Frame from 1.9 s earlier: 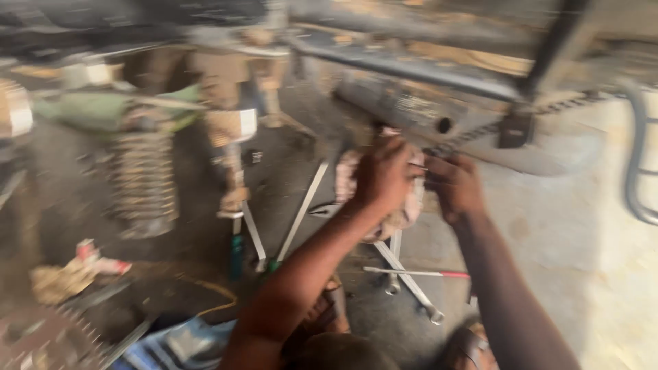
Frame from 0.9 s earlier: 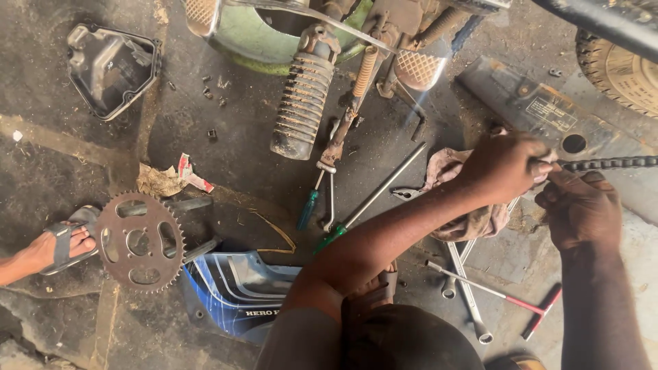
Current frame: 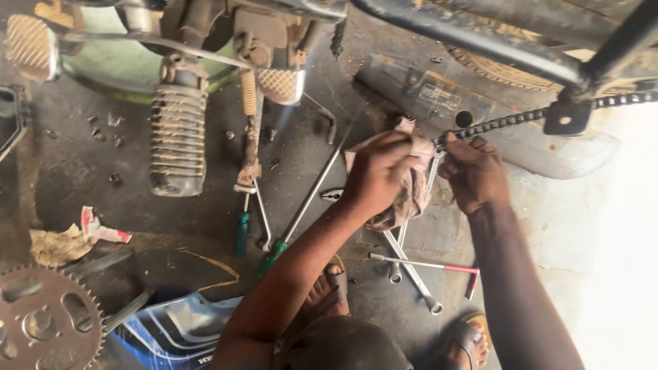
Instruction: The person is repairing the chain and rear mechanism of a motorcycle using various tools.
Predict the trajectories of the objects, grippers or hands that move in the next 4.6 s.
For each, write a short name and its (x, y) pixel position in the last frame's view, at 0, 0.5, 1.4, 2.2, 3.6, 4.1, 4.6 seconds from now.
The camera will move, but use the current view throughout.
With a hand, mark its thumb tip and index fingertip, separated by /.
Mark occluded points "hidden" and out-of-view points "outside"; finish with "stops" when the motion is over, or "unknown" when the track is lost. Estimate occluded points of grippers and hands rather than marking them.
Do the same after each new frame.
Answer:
black motorcycle drive chain: (514, 119) (507, 120) (534, 106) (541, 111) (578, 80) hidden hidden
stained pink rag: (403, 180) (377, 179) stops
left hand: (412, 159)/(413, 145) (424, 154)/(426, 137) (365, 57)/(361, 59) (353, 59)/(352, 50) (397, 27)/(380, 15) (412, 45)/(391, 27) (392, 71)/(385, 70)
right hand: (453, 137)/(461, 145) (446, 140)/(450, 146) (437, 119)/(436, 126) (434, 108)/(424, 111) (438, 56)/(428, 62) (444, 57)/(440, 62) unknown

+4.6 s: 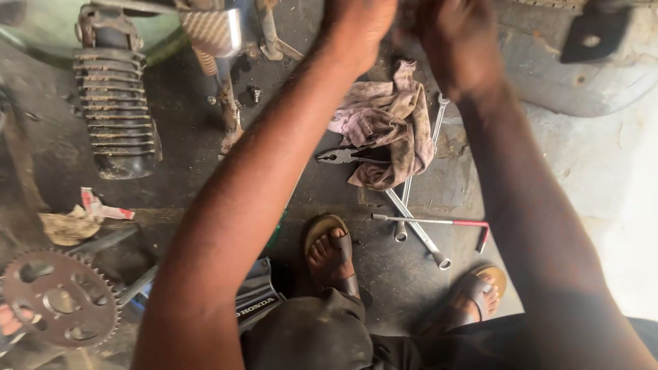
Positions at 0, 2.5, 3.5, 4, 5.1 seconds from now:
stained pink rag: (386, 128) (365, 127) (342, 187) (358, 197) (350, 209)
left hand: outside outside/(370, 7) (335, 214)/(338, 196) (398, 210)/(383, 163) (356, 204)/(353, 175)

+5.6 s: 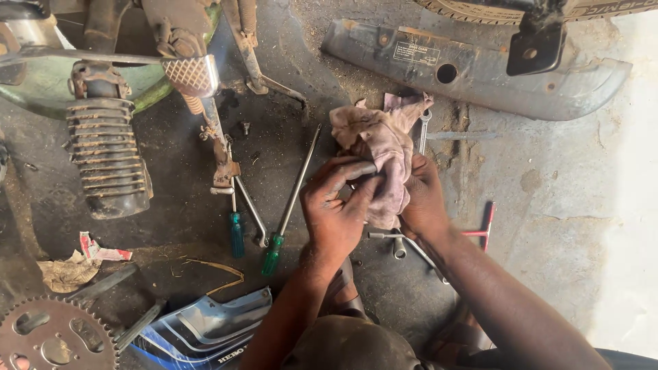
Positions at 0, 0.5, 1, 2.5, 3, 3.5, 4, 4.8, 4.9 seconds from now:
stained pink rag: (380, 149) (388, 136) (373, 145) stops
small metal chain clip: hidden hidden (351, 160) (367, 188) (426, 94) hidden hidden hidden hidden
left hand: (374, 180)/(370, 167) (353, 171)/(346, 153) (346, 170)/(337, 158) (362, 190)/(352, 183) (384, 131)/(366, 99) (383, 5)/outside (380, 3)/(370, 7) (374, 27)/(373, 15) (374, 29)/(373, 21)
right hand: (385, 169)/(376, 161) (382, 176)/(374, 163) (403, 157)/(394, 149) (377, 194)/(374, 184) (432, 106)/(425, 92) (437, 34)/(440, 30) (423, 14)/(421, 25) (410, 4)/(400, 19) (417, 25)/(411, 35)

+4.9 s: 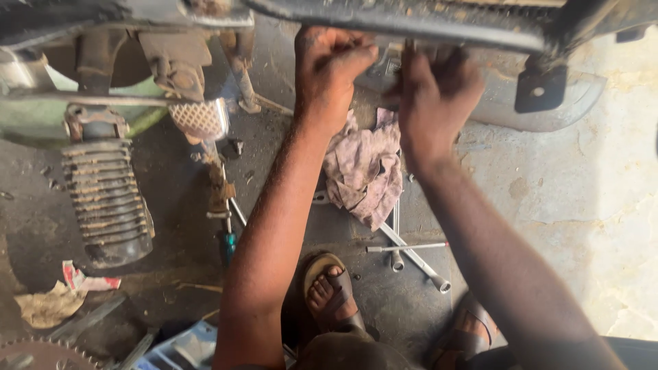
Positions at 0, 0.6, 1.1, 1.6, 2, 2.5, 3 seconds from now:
black motorcycle drive chain: (493, 4) hidden hidden (470, 17) (483, 18) (490, 17) (495, 20)
stained pink rag: (365, 170) (373, 168) (377, 181) (355, 188) stops
left hand: (371, 53)/(370, 45) (350, 172)/(350, 160) (364, 192)/(370, 179) (369, 58)/(358, 33) (376, 40)/(368, 40) (368, 36)/(353, 49) (373, 42)/(365, 38)
right hand: (416, 52)/(410, 62) (378, 177)/(378, 172) (402, 160)/(403, 154) (400, 52)/(409, 48) (406, 42)/(418, 31) (416, 45)/(394, 51) (413, 44)/(390, 45)

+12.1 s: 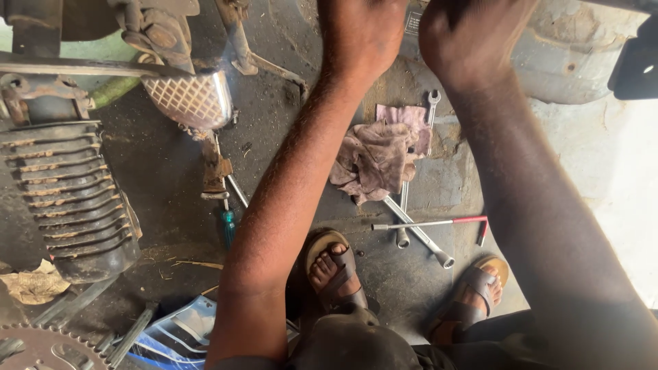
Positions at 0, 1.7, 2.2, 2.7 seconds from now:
steel combination pliers: hidden (349, 160) (400, 78) (402, 26)

